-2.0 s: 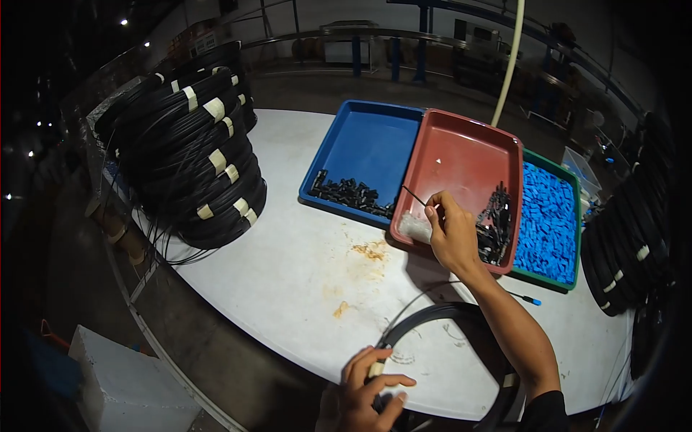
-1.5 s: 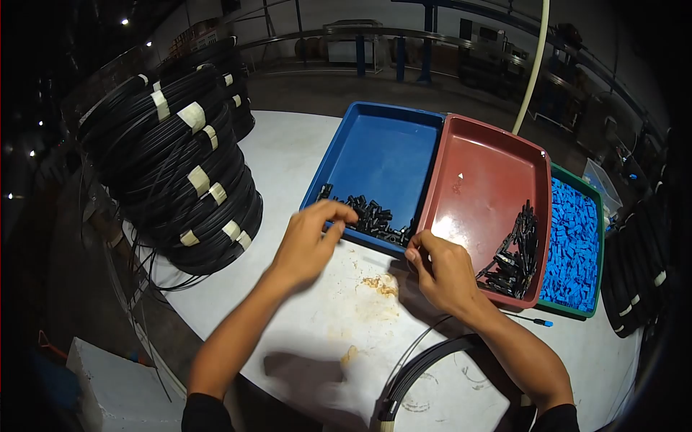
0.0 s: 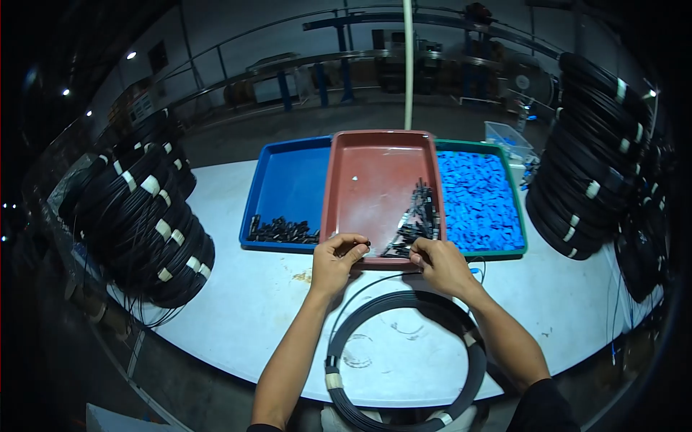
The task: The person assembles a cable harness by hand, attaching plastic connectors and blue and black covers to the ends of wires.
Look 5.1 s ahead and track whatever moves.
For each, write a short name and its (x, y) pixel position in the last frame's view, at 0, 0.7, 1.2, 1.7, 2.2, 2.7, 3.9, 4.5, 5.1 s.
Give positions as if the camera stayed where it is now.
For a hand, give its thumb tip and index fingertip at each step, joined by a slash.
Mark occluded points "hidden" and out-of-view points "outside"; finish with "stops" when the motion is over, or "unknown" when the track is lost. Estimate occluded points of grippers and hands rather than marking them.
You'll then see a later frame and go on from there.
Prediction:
coiled black cable with tape bands: (405, 362) (408, 358) (375, 343) (375, 342) (406, 358) (427, 373) (431, 365) stops
small black connector boot: (364, 244) (337, 235) hidden hidden hidden hidden hidden hidden hidden
small black connector boot: hidden hidden hidden hidden (300, 222) (400, 234) (429, 269) (430, 271) (440, 277)
left hand: (366, 246)/(365, 240) (336, 240)/(338, 233) (264, 222)/(271, 216) (275, 221)/(279, 217) (297, 225)/(296, 219) (399, 240)/(396, 230) (425, 274)/(425, 267) (426, 276)/(427, 270) (433, 281)/(433, 271)
right hand: (419, 259)/(414, 260) (394, 268)/(392, 261) (293, 258)/(294, 250) (298, 262)/(299, 253) (325, 264)/(326, 256) (441, 249)/(443, 250) (452, 271)/(457, 272) stops

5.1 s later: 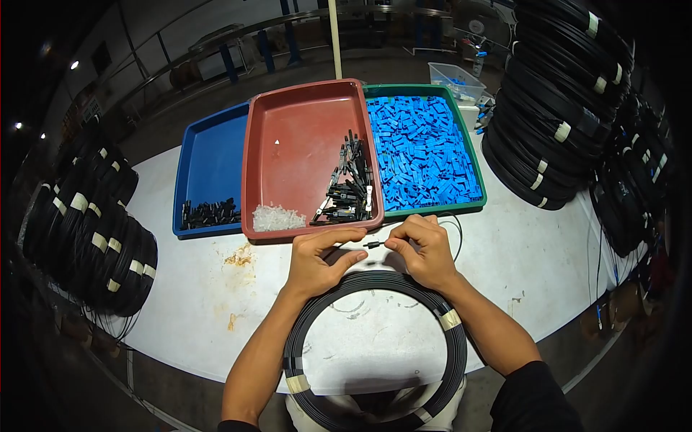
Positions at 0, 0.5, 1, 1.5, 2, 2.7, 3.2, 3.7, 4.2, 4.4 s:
black connector body: hidden hidden hidden hidden hidden (357, 174) (342, 226) (356, 249) stops
left hand: (364, 251)/(363, 239) (363, 257)/(363, 251) (364, 264)/(364, 259) (363, 264)/(362, 261) (368, 198)/(366, 185) (353, 186)/(355, 171) (342, 238)/(345, 209) (354, 258)/(357, 235) (355, 259)/(353, 238) (355, 260)/(351, 241)
right hand: (385, 243)/(393, 243) (379, 262)/(372, 246) (380, 266)/(375, 255) (380, 267)/(374, 258) (379, 265)/(378, 259) (381, 262)/(378, 256) (381, 261)/(377, 257) (381, 265)/(373, 258) (378, 269)/(371, 261) (377, 271)/(372, 263)

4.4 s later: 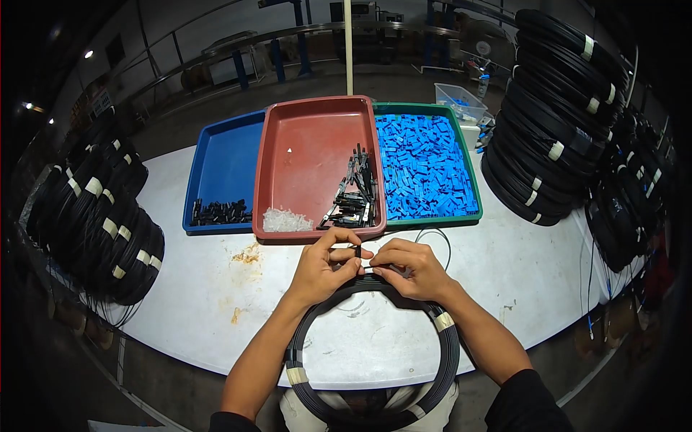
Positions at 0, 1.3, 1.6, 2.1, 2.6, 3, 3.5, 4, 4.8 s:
black connector body: (358, 253) (354, 260) (354, 261) (358, 259) (359, 265) (363, 266) (358, 261) (363, 264) (374, 263)
left hand: (358, 261)/(356, 243) (356, 269)/(350, 238) (358, 268)/(352, 240) (365, 266)/(360, 243) (364, 270)/(366, 260) (364, 271)/(366, 261) (357, 267)/(355, 256) (363, 270)/(363, 259) (367, 271)/(370, 264)

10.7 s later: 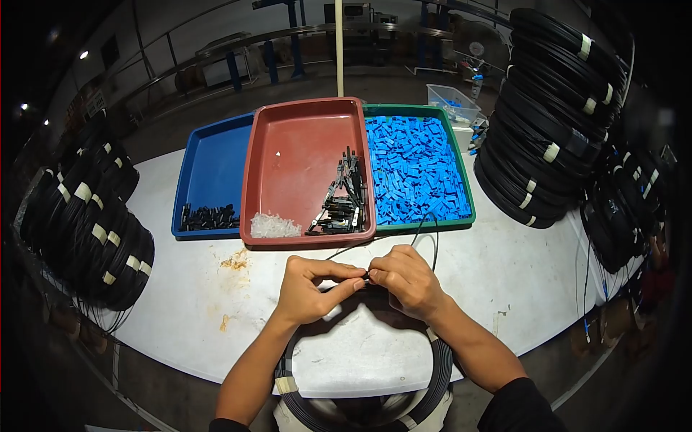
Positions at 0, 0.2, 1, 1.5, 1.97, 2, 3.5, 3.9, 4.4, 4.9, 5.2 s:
black connector body: (365, 278) (367, 277) (356, 272) (350, 269) (349, 268) (349, 268) hidden hidden hidden (337, 257) (308, 251)
left hand: (361, 285)/(360, 274) (361, 284)/(363, 271) (358, 284)/(363, 274) (351, 273)/(346, 235) (344, 268)/(343, 237) (344, 268)/(343, 238) (361, 285)/(360, 272) (356, 284)/(357, 276) (352, 285)/(361, 276) (290, 248)/(289, 239) (243, 213)/(248, 205)
right hand: (373, 284)/(375, 276) (376, 282)/(377, 277) (376, 278)/(372, 272) (383, 283)/(365, 269) (378, 285)/(358, 271) (378, 285)/(358, 272) (374, 282)/(368, 274) (371, 289)/(368, 279) (375, 275)/(375, 274) (372, 272)/(344, 257) (336, 262)/(312, 250)

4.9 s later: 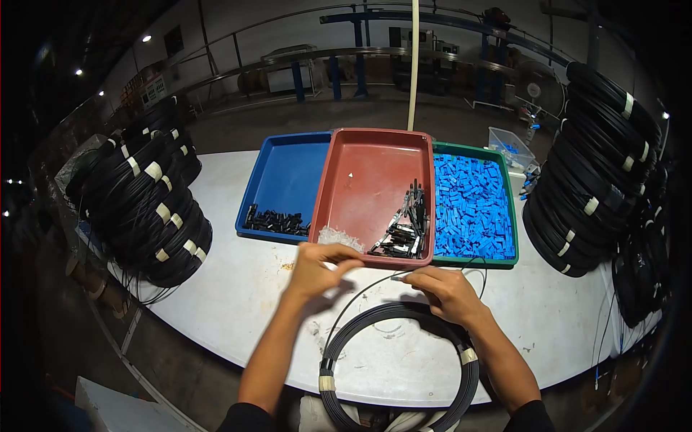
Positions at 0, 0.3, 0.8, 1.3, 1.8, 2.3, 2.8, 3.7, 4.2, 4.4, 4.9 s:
coiled black cable with tape bands: (399, 370) (398, 364) (392, 348) (393, 345) (394, 346) (394, 346) (395, 346) (400, 370) stops
black connector body: (399, 278) (373, 268) (375, 279) (375, 279) (374, 279) (374, 279) (374, 280) (431, 265) (429, 276) stops
left hand: (359, 263)/(359, 255) (317, 224)/(323, 218) (342, 234)/(356, 231) (344, 225)/(353, 224) (347, 236)/(352, 231) (353, 238)/(355, 235) (351, 236)/(352, 233) (409, 259)/(411, 250) (410, 277)/(408, 238) (412, 281)/(412, 241) (410, 284)/(412, 245)
right hand: (426, 295)/(406, 278) (396, 282)/(378, 267) (396, 289)/(381, 276) (393, 289)/(383, 277) (395, 290)/(382, 277) (394, 289)/(382, 278) (397, 290)/(381, 277) (444, 275)/(439, 265) (436, 282)/(436, 278) stops

